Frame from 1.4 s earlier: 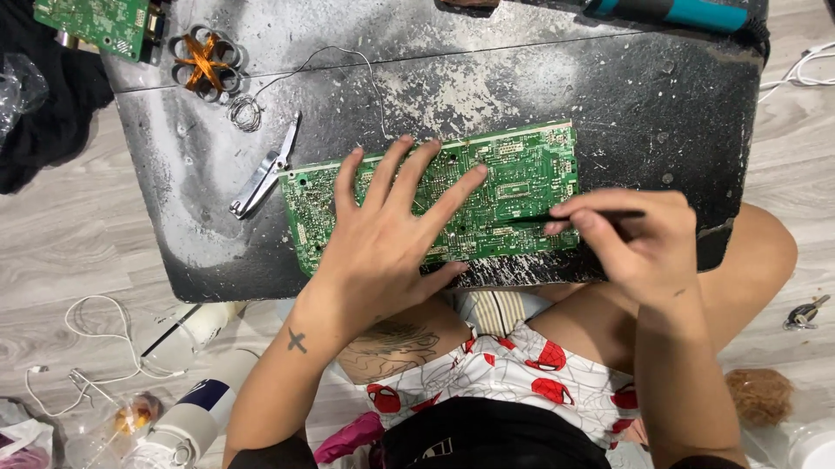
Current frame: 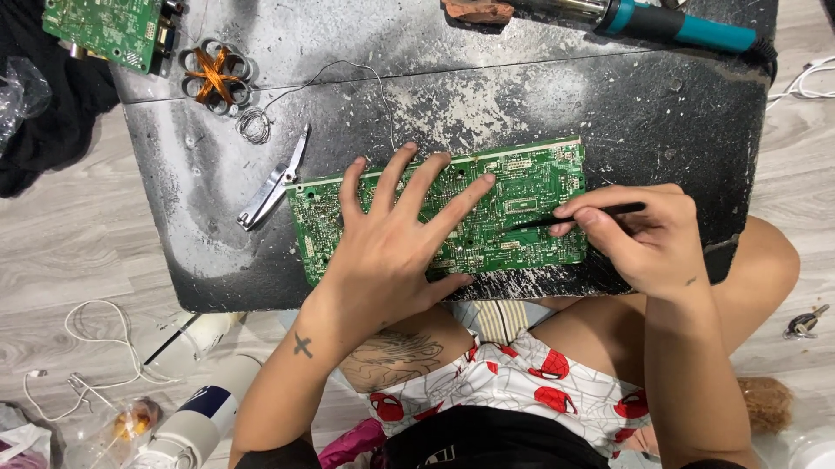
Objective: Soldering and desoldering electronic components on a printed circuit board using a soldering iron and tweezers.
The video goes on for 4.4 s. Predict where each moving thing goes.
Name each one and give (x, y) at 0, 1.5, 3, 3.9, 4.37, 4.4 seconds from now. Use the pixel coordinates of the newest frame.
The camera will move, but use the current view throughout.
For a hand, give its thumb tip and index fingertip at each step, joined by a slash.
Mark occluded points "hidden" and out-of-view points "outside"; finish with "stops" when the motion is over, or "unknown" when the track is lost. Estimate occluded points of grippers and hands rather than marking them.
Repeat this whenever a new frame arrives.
black tweezers: (574, 218) (626, 153) (623, 145) stops
teal and black soldering iron: (624, 16) (624, 16) outside (624, 92) (613, 101) (612, 101)
left hand: (461, 280)/(487, 179) (307, 385)/(316, 355) (339, 282)/(316, 296) (431, 61)/(385, 76) (420, 51)/(382, 73) (421, 51)/(383, 73)
right hand: (583, 217)/(566, 208) (651, 176)/(661, 158) outside (634, 87)/(716, 22) (628, 89)/(712, 29) (627, 89)/(712, 30)

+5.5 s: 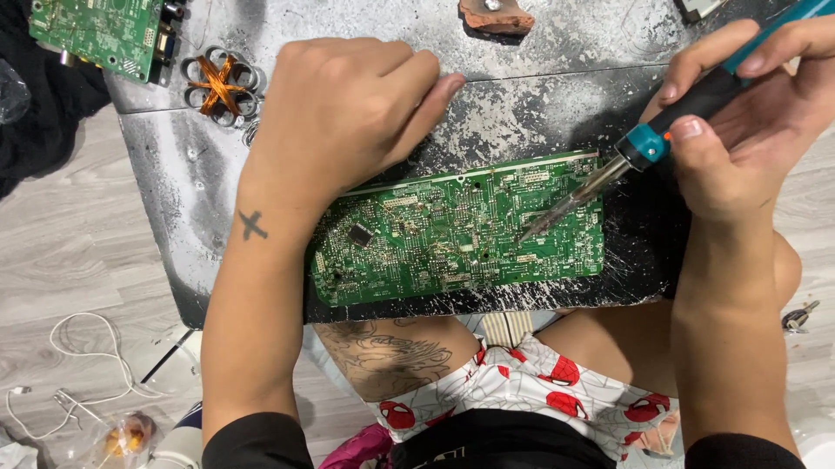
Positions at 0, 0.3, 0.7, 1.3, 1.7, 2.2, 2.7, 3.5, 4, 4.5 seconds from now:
black tweezers: (634, 163) (634, 163) (634, 163) (549, 119) (486, 87) (401, 43) (401, 35) stops
teal and black soldering iron: (652, 137) (685, 104) (774, 23) (832, 8) outside (694, 10) outside outside stops
left hand: (450, 59)/(401, 94) (567, 277)/(546, 279) (681, 233)/(691, 186) (681, 229)/(694, 227) (482, 292)/(491, 243) (382, 69)/(394, 28) (378, 41)/(393, 4) (374, 42)/(392, 5) (375, 40)/(390, 7) (372, 48)/(387, 8)
right hand: (682, 116)/(763, 65) (712, 71)/(808, 34) outside outside outside (694, 13)/outside outside (661, 5)/outside (658, 8)/outside (668, 6)/outside

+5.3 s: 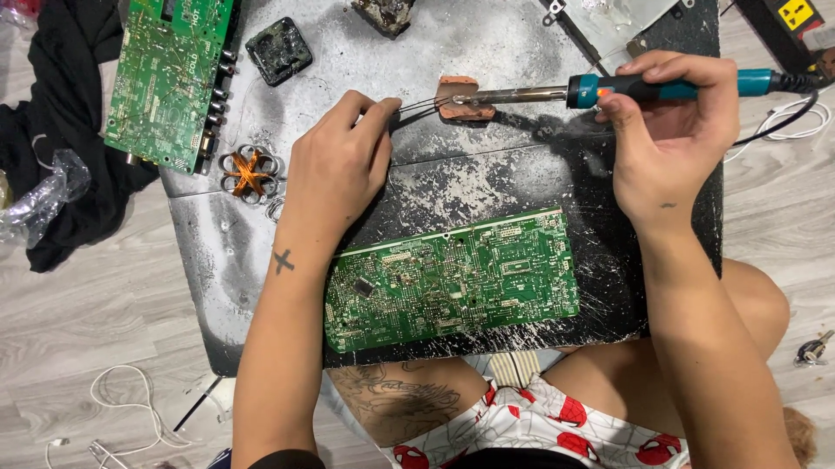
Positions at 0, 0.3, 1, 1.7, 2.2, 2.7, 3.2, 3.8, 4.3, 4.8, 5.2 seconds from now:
right hand: (607, 89)/(663, 75) (611, 90)/(666, 73) (611, 90)/(667, 76) (613, 87)/(668, 74) (625, 81)/(684, 71) (621, 85)/(677, 72) (618, 84)/(673, 72) (621, 83)/(675, 76) (621, 84)/(680, 75) (608, 89)/(664, 81) (614, 89)/(672, 79)

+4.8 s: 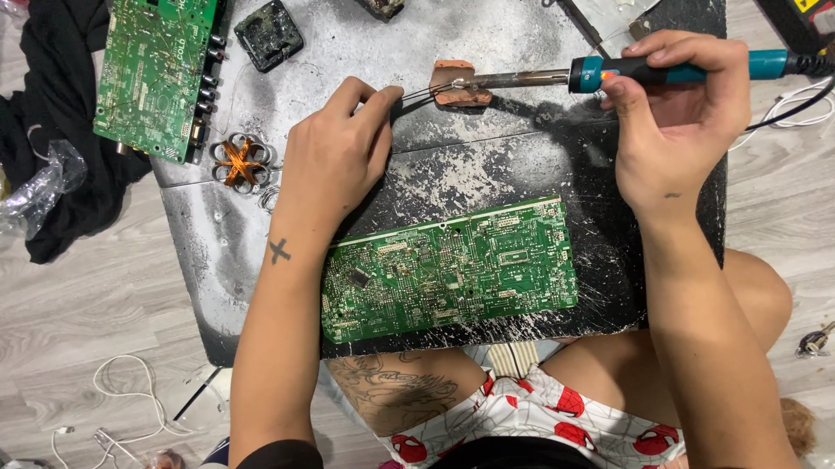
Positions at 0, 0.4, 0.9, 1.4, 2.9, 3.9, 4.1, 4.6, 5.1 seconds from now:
black tweezers: (402, 100) (398, 101) (402, 102) (403, 97) hidden (446, 296) stops
teal and black soldering iron: (594, 74) (598, 74) (598, 74) (603, 71) (702, 128) (607, 224) stops
left hand: (383, 114)/(394, 89) (378, 115)/(392, 89) (382, 115)/(396, 89) (387, 112)/(395, 88) (387, 214)/(402, 192) (419, 302)/(437, 289) (420, 304)/(436, 288) stops
right hand: (609, 71)/(667, 61) (615, 71)/(676, 59) (616, 72)/(673, 59) (623, 66)/(681, 56) (775, 110)/(742, 99) (653, 165)/(681, 163) (649, 168)/(671, 163) (651, 169)/(668, 169) (662, 173)/(669, 165)

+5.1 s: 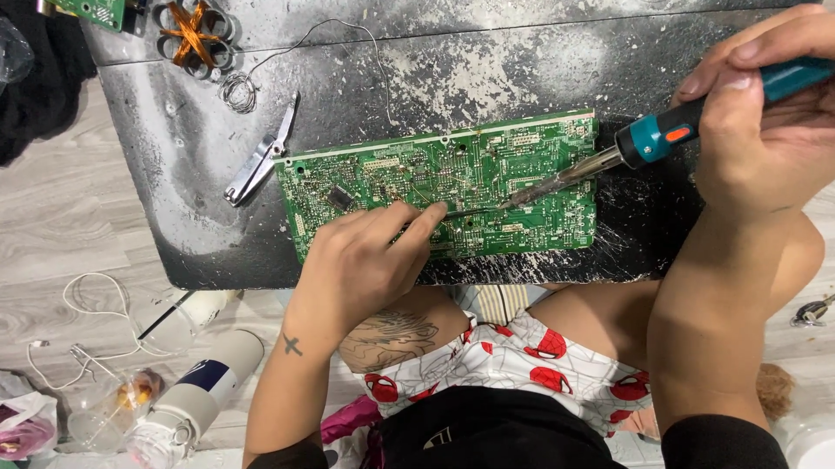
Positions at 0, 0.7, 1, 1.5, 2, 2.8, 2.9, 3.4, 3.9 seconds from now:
black tweezers: (446, 216) (445, 218) (446, 218) (446, 219) (446, 219) (437, 218) (427, 216) (413, 212) (393, 164)
left hand: (419, 230)/(437, 203) (414, 233)/(437, 202) (415, 232)/(436, 203) (417, 232)/(436, 203) (418, 234)/(436, 206) (407, 236)/(425, 204) (395, 234)/(420, 201) (381, 226)/(405, 199) (366, 181)/(384, 153)
right hand: (738, 67)/(756, 50) (745, 81)/(770, 71) (753, 80)/(772, 70) (736, 82)/(757, 73) (738, 79)/(753, 75) (749, 78)/(768, 69) (747, 80)/(765, 71) (749, 86)/(769, 73) (747, 83)/(763, 70)

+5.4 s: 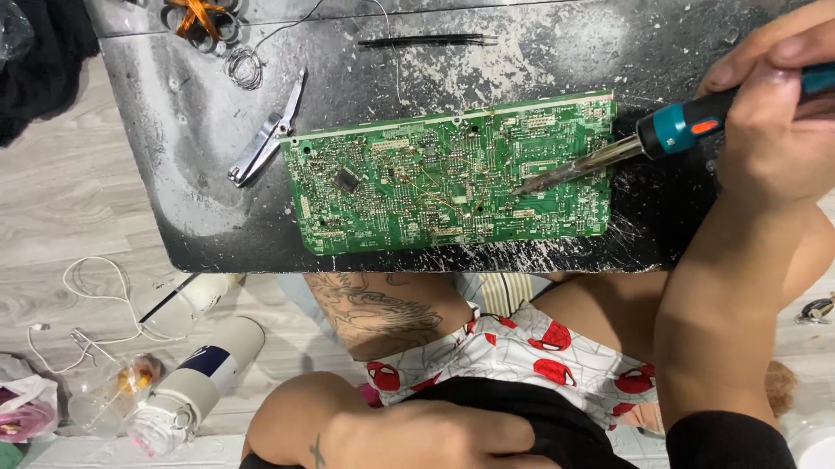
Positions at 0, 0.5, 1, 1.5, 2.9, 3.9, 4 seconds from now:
black tweezers: (424, 40) (424, 40) (425, 24) (420, 35) (452, 196) (456, 207) (456, 205)
left hand: (501, 463)/outside (392, 42)/outside (405, 1)/outside (402, 23)/(400, 3) (426, 196)/(433, 196) (432, 213)/(437, 204) (432, 210)/(436, 201)
right hand: (772, 61)/(796, 50) (786, 43)/(810, 37) (794, 54)/(810, 46) (792, 54)/(808, 41) (780, 55)/(795, 45) (784, 58)/(802, 42) (780, 60)/(802, 41)

